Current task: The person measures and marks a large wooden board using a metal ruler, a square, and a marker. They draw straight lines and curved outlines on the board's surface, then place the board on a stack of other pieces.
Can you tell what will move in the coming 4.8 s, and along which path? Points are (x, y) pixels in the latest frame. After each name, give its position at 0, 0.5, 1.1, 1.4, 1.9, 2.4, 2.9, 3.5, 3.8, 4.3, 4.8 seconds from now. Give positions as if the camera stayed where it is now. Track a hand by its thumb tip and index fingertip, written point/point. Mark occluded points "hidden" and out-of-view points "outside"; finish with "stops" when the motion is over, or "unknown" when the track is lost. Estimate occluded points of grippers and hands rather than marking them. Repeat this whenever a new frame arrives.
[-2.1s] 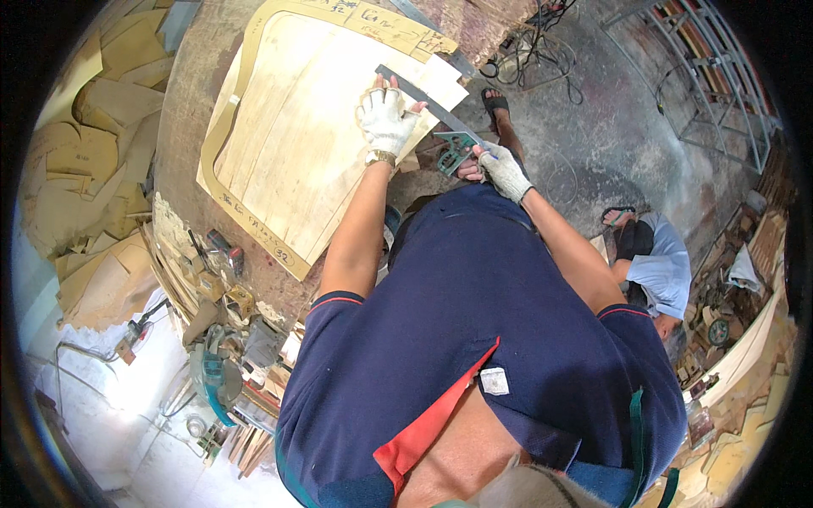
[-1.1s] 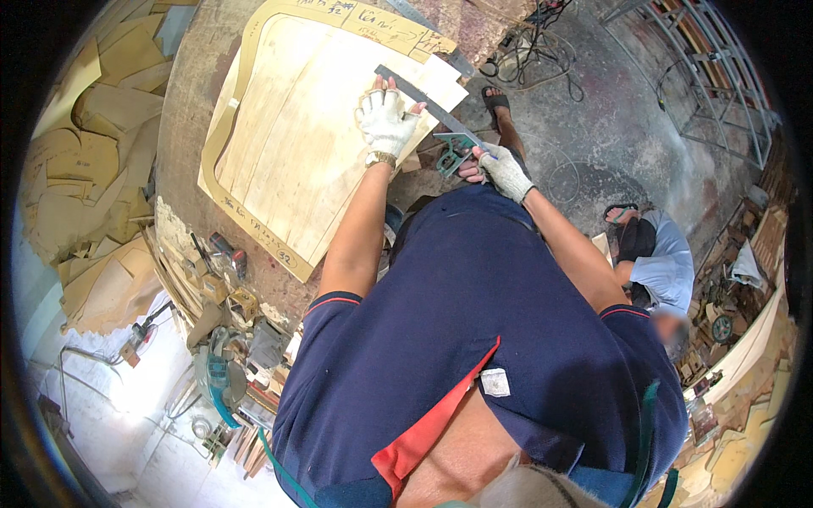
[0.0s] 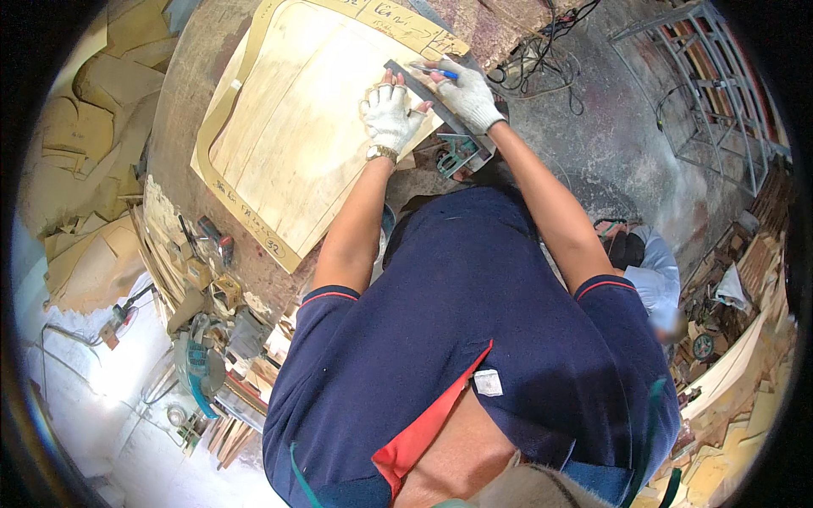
metal combination square: (447, 117) (448, 120) (449, 116) (448, 116) (426, 118) (281, 254) (256, 279) stops
blue marker pen: (440, 72) (427, 69) (462, 94) (482, 95) (466, 115) (384, 121) (459, 91) (488, 22) (452, 37) (447, 64) (445, 65)
curved cardboard template with handwriting: (349, 6) (349, 6) (349, 6) (349, 6) (349, 6) (349, 6) (255, 78) (311, 9) (298, 19) (321, 35) (314, 40)
left hand: (429, 106)/(398, 76) (429, 106)/(399, 76) (432, 105)/(400, 76) (433, 102)/(401, 73) (424, 131)/(412, 127) (290, 235)/(292, 225) (284, 229)/(288, 226) (296, 256)/(303, 258) (300, 251)/(298, 266) (300, 244)/(295, 257) (268, 259)/(263, 262)
right hand: (431, 77)/(430, 69) (417, 73)/(422, 64) (452, 97)/(452, 92) (478, 108)/(485, 108) (453, 131)/(457, 135) (377, 138)/(381, 131) (444, 101)/(451, 101) (479, 32)/(480, 34) (444, 54)/(446, 58) (439, 68)/(440, 77) (436, 74)/(435, 78)

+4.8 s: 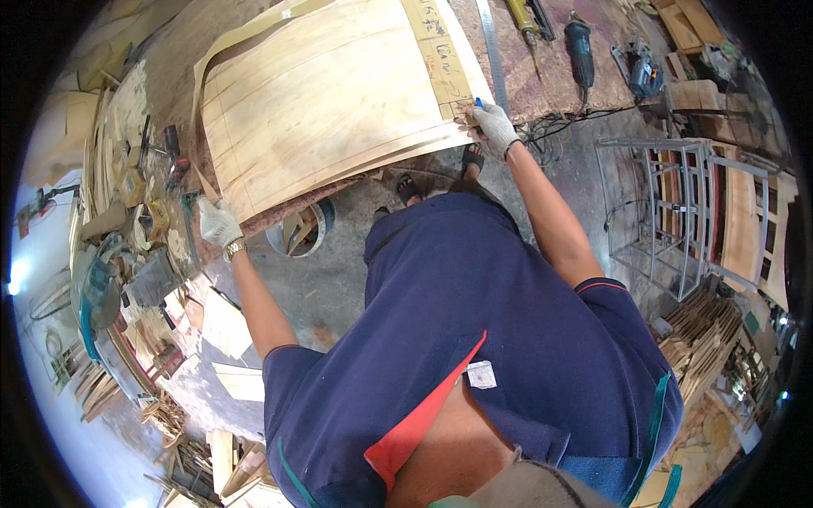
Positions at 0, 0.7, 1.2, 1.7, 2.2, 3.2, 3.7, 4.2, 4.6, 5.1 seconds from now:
blue marker pen: (478, 103) (407, 54) (365, 141) (402, 127) (450, 163) (606, 290) (608, 289) (613, 321) (617, 392) (662, 406)
curved cardboard template with handwriting: (427, 20) (331, 14) (245, 132) (266, 130) (292, 113) (610, 191) (650, 224) (672, 280) (683, 342) (685, 382)
left hand: (218, 201)/(211, 202) (319, 191)/(325, 192) (351, 190)/(352, 185) (307, 177)/(318, 175) (302, 137)/(300, 139) (644, 193)/(627, 188) (674, 222)/(665, 210) (692, 270)/(684, 263) (696, 321)/(690, 323) (689, 335)/(683, 333)
right hand: (467, 106)/(462, 109) (393, 64)/(391, 65) (361, 153)/(367, 151) (388, 152)/(389, 144) (439, 178)/(442, 175) (599, 276)/(593, 273) (608, 285)/(601, 286) (616, 317)/(609, 320) (621, 384)/(622, 384) (661, 407)/(664, 408)

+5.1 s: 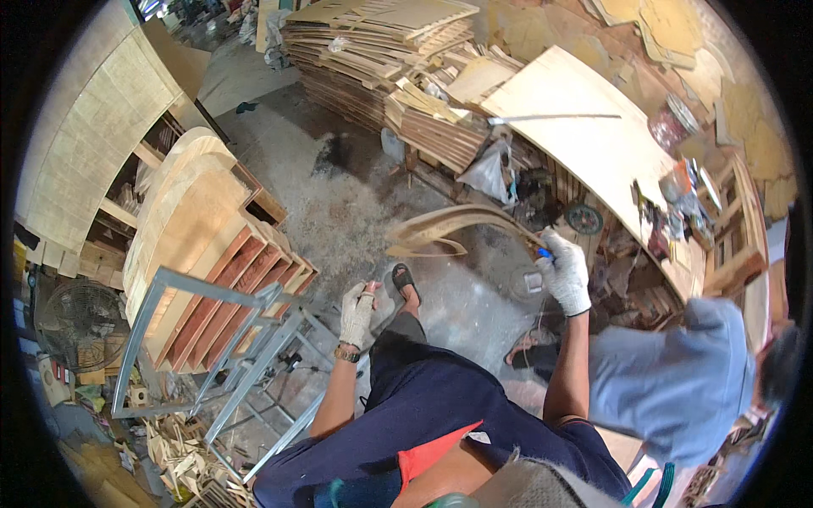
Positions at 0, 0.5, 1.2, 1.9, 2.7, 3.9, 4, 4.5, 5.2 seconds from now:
blue marker pen: (544, 253) (445, 127) (368, 19) (392, 20) (427, 32) outside outside (383, 17) (400, 42)
curved cardboard template with handwriting: (460, 217) (374, 101) outside outside (414, 0) outside stops
narrow cardboard strip: hidden (361, 16) (361, 16) (361, 16) (379, 3) outside outside (376, 2) (374, 14)
left hand: (372, 282)/(380, 287) (330, 163)/(340, 171) (290, 77)/(302, 78) outside (365, 28)/(367, 27) (364, 6)/(369, 2) (367, 7)/(371, 4) (380, 33)/(380, 35) (362, 40)/(365, 42)
right hand: (547, 258)/(543, 235) (444, 133)/(441, 123) (363, 22)/(359, 21) (382, 21)/(385, 23) (420, 30)/(424, 33) outside outside (379, 19)/(388, 17) (393, 40)/(396, 46)

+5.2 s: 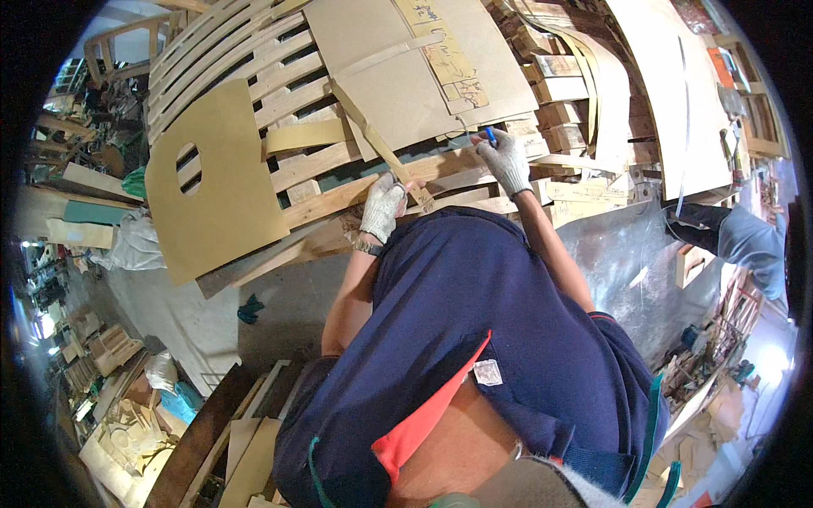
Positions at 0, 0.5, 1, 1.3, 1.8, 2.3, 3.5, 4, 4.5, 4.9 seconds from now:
blue marker pen: (490, 135) (488, 132) (512, 150) (551, 154) (573, 155) (481, 138) (468, 141) (466, 144) (475, 140) (476, 134)
narrow cardboard strip: (356, 114) (351, 106) (341, 97) (348, 100) (351, 98) (378, 108) (365, 106) stops
thin tie wire: (464, 130) (458, 130) (478, 131) (490, 132) (500, 132) (463, 128) (461, 123) (462, 126) hidden hidden
left hand: (410, 183)/(411, 176) (412, 173)/(408, 166) (407, 144)/(398, 149) (410, 145)/(402, 149) (402, 143)/(400, 153) (442, 159)/(442, 165) (435, 157)/(425, 155) (435, 157)/(426, 156) (446, 160)/(440, 154) (444, 147)/(431, 143)
right hand: (474, 140)/(481, 142) (471, 138)/(473, 147) (496, 155)/(494, 161) (530, 159)/(521, 159) (542, 156)/(538, 160) (460, 151)/(454, 155) (451, 146)/(456, 168) (447, 152)/(446, 166) (454, 150)/(454, 158) (455, 142)/(455, 151)

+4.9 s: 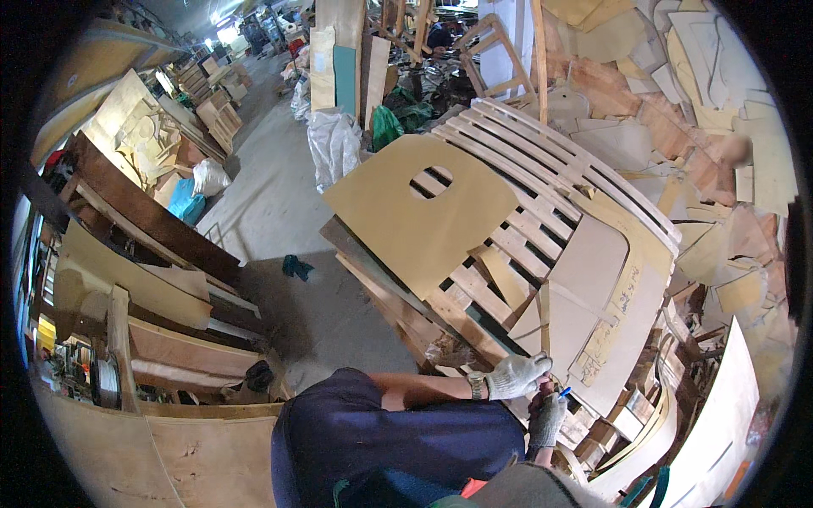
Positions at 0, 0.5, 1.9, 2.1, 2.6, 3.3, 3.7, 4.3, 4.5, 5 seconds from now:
blue marker pen: (564, 392) (569, 385) (541, 430) (542, 428) (545, 424) (568, 399) (555, 393) (546, 390) stops
curved cardboard template with handwriting: (639, 273) (639, 273) (625, 286) (624, 288) (654, 271) (612, 310) (612, 317) stops
narrow cardboard strip: (545, 311) (553, 300) (574, 316) stops
left hand: (544, 379)/(542, 369) (563, 365)/(570, 343) (583, 335)/(577, 342) (594, 337)/(584, 341) (649, 313)/(642, 309) (554, 361)/(556, 349) (538, 391)/(546, 375) (545, 349)/(534, 356) (541, 350)/(530, 359) (543, 358)/(532, 364)
right hand: (550, 384)/(543, 388) (557, 377)/(553, 383) (531, 418)/(530, 420) (532, 417)/(532, 420) (536, 414)/(535, 415) (557, 392)/(552, 393) (544, 389)/(534, 392) (535, 386)/(530, 387) stops

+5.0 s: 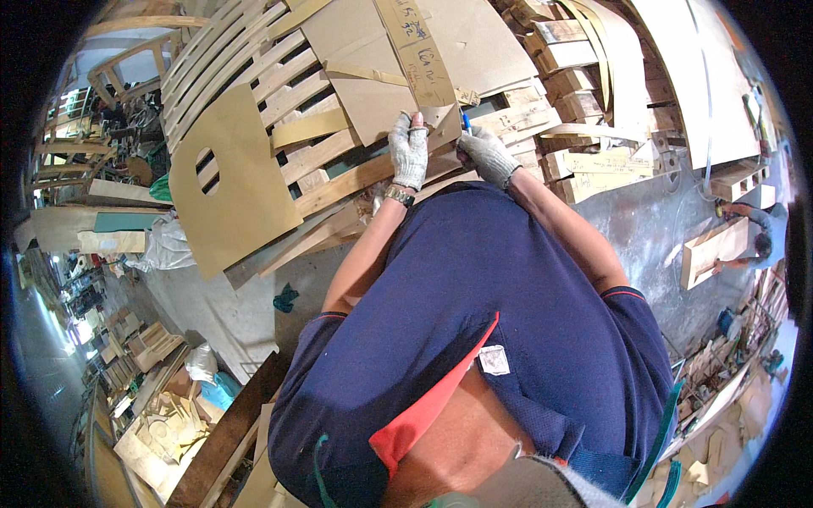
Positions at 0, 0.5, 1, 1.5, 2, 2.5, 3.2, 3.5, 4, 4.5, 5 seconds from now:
blue marker pen: (465, 121) (468, 121) (478, 123) (471, 119) (466, 118) (463, 118) (462, 116) (470, 113) (468, 88) (462, 69) (374, 35)
curved cardboard template with handwriting: (409, 23) (409, 26) (409, 29) (407, 29) (403, 32) (402, 30) (404, 29) (404, 30) (389, 7) outside outside
thin tie wire: hidden hidden (452, 138) (449, 133) (447, 143) (442, 139) (438, 130) (443, 129) (434, 106) (423, 83) (401, 117)
left hand: (419, 113)/(422, 127) (427, 116)/(426, 123) (429, 118)/(428, 125) (431, 131)/(428, 127) (436, 150)/(439, 141) (437, 141)/(429, 134) (438, 138)/(430, 134) (440, 135)/(432, 132) (417, 86)/(410, 92) (368, 62)/(371, 69) (397, 130)/(396, 120)
right hand: (453, 133)/(452, 144) (458, 134)/(453, 144) (461, 137)/(453, 143) (456, 133)/(455, 142) (456, 131)/(452, 140) (449, 134)/(449, 144) (448, 128)/(448, 142) (448, 123)/(450, 141) (449, 98)/(455, 111) (456, 78)/(470, 72) (383, 41)/(379, 31)

